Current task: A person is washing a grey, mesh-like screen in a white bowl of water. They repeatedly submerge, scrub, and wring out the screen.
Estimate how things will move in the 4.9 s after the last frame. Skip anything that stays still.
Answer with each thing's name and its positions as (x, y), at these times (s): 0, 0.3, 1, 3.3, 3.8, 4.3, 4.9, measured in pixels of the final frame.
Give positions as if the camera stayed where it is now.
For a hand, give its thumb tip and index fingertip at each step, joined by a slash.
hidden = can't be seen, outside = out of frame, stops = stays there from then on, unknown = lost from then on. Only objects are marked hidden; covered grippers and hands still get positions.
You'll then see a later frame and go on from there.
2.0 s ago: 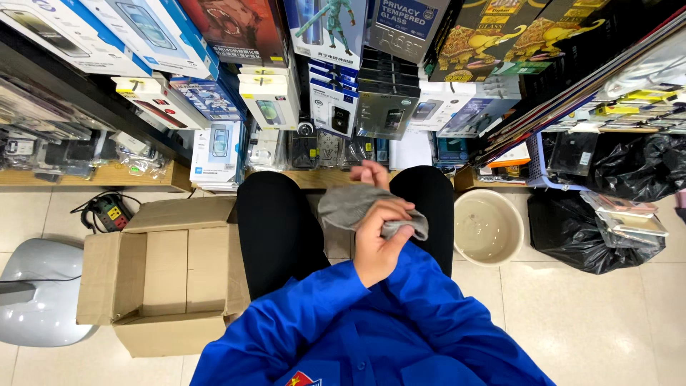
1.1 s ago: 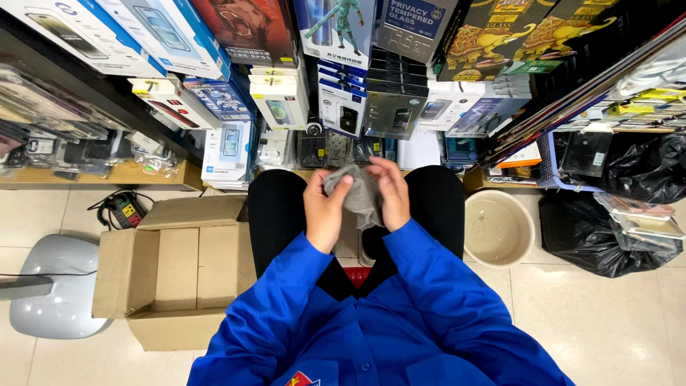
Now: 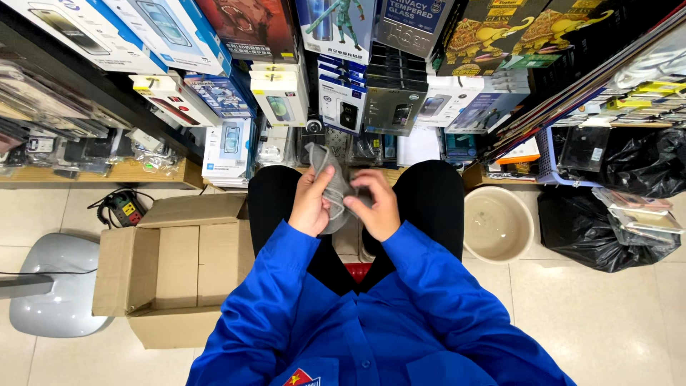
grey cloth: (333, 189) (340, 180) (349, 238) hidden hidden (342, 63) (350, 183)
left hand: (336, 166)/(335, 169) (332, 181)/(322, 165) (293, 191)/(322, 183) unknown
right hand: (347, 192)/(357, 179) (370, 175)/(368, 179) (394, 218)/(387, 192) unknown

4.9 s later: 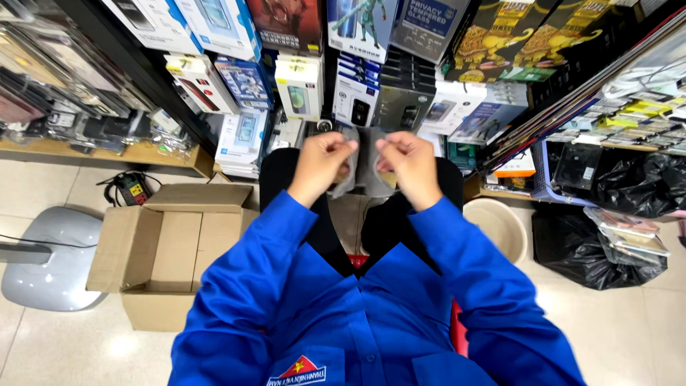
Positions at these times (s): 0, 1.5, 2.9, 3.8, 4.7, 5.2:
grey cloth: (362, 166) (353, 196) (367, 183) (416, 181) (546, 225) (570, 218)
left hand: (356, 144)/(350, 148) (322, 166)/(326, 167) (357, 171)/(356, 165) (378, 159)/(401, 163) (554, 206)/(558, 208) (568, 220)/(601, 218)
right hand: (379, 141)/(381, 143) (384, 177)/(395, 167) (381, 185)/(384, 172) (465, 176)/(452, 172) (534, 235)/(534, 233) (543, 230)/(549, 233)

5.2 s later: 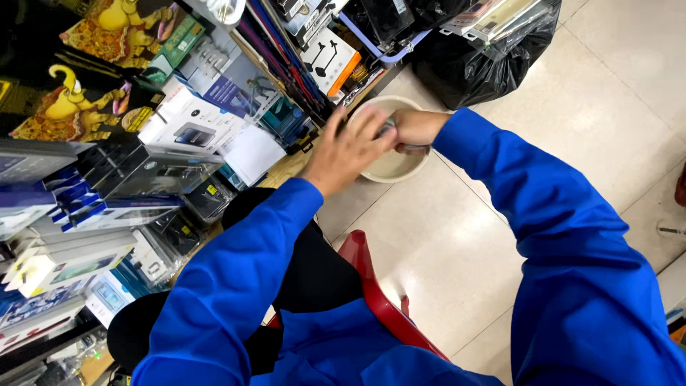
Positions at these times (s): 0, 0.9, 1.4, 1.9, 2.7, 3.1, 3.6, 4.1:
grey cloth: (386, 129) (381, 96) (381, 98) (380, 101) (376, 105) (374, 102) (373, 109) (347, 104)
left hand: (377, 148)/(395, 126) (382, 123)/(380, 125) (396, 131)/(387, 125) (364, 129)/(379, 100) (384, 128)/(369, 120) (390, 122)/(369, 116) (385, 123)/(372, 123) (352, 116)/(340, 122)
right hand: (385, 150)/(394, 144) (389, 112)/(391, 103) (387, 102)/(395, 104) (389, 131)/(397, 126) (382, 87)/(390, 90) (377, 82)/(386, 85) (368, 91)/(379, 90) (392, 139)/(396, 112)

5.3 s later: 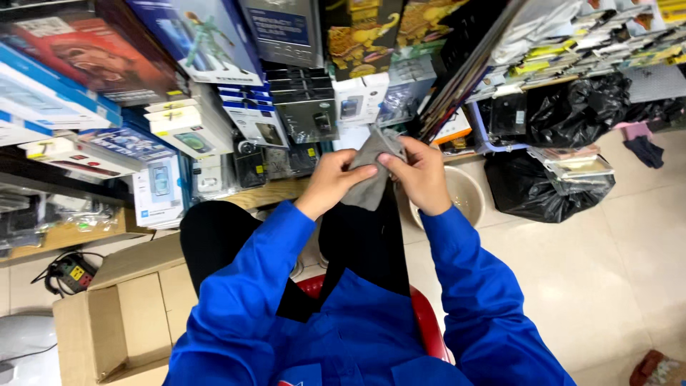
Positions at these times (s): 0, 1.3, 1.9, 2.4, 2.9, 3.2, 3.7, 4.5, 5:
grey cloth: (372, 169) (264, 207) (257, 228) (274, 214) (223, 213) (235, 224) (264, 229) (268, 265) (275, 253)
left hand: (376, 170)/(370, 163) (241, 204)/(220, 190) (259, 223)/(241, 220) (278, 244)/(280, 242) (214, 209)/(228, 211) (211, 210)/(225, 204) (222, 216)/(211, 225) (225, 272)/(236, 201) (266, 251)/(260, 242)
right hand: (382, 158)/(385, 146) (286, 229)/(285, 193) (265, 214)/(277, 204) (268, 217)/(268, 193) (236, 232)/(228, 184) (257, 259)/(247, 217) (295, 207)/(287, 206) (294, 258)/(277, 250) (291, 219)/(286, 226)

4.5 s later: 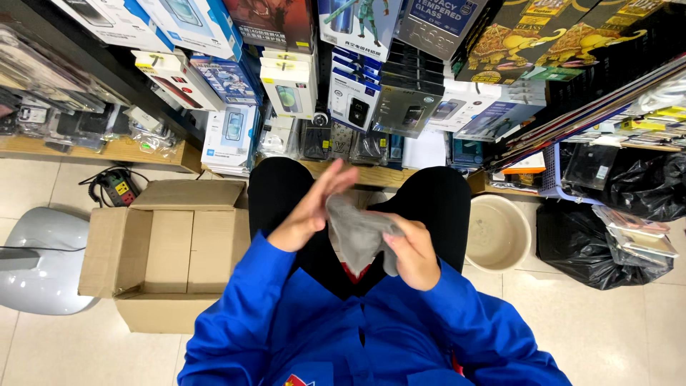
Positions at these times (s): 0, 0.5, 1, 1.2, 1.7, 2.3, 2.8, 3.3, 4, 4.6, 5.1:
grey cloth: (360, 233) (349, 225) (346, 164) (336, 146) (309, 136) stops
white lined notebook: (426, 149) (426, 149) (426, 149) (426, 149) (426, 149) (426, 149) (426, 149) (426, 149) (419, 142) (460, 174) (477, 143)
left hand: (326, 226)/(341, 162) (337, 220)/(331, 210) (311, 138)/(297, 126) (323, 146)/(317, 135) (343, 169)/(344, 163) (358, 169)/(360, 158) (360, 168)/(363, 161) (362, 175)/(365, 169) (362, 178)/(365, 172) (366, 169)/(369, 160) (433, 188)/(412, 141)
right hand: (382, 234)/(365, 222) (370, 197)/(362, 202) (352, 147)/(355, 145) (331, 147)/(336, 149) (342, 159)/(344, 157) (449, 149)/(454, 148) (461, 152)/(467, 152) (414, 155)/(438, 141) (424, 164)/(430, 152) (468, 192)/(476, 189) (497, 202)/(517, 195)

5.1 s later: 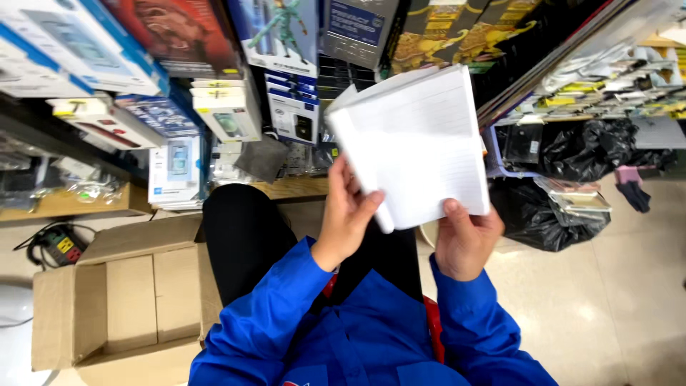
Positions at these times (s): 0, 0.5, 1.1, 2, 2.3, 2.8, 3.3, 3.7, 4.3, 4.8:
white lined notebook: (413, 148) (337, 198) (348, 208) (372, 198) (441, 183) (389, 150) stops
pen: hidden hidden hidden hidden hidden hidden (414, 142) (399, 140) (384, 135) (384, 135)
left hand: (381, 196)/(355, 154) (331, 236)/(327, 197) (328, 232)/(320, 200) (357, 212)/(345, 189) (329, 201)/(330, 181) (331, 216)/(331, 206) (331, 223)/(332, 208) (330, 221)/(331, 211) (279, 201)/(275, 186) (241, 174)/(241, 173)
right hand: (441, 198)/(457, 188) (362, 222)/(369, 216) (359, 221)/(370, 213) (381, 216)/(394, 195) (442, 194)/(453, 186) (392, 150)/(403, 143) (412, 146)/(415, 141) (402, 150)/(401, 145) (392, 159)/(388, 157) (360, 177)/(368, 161)

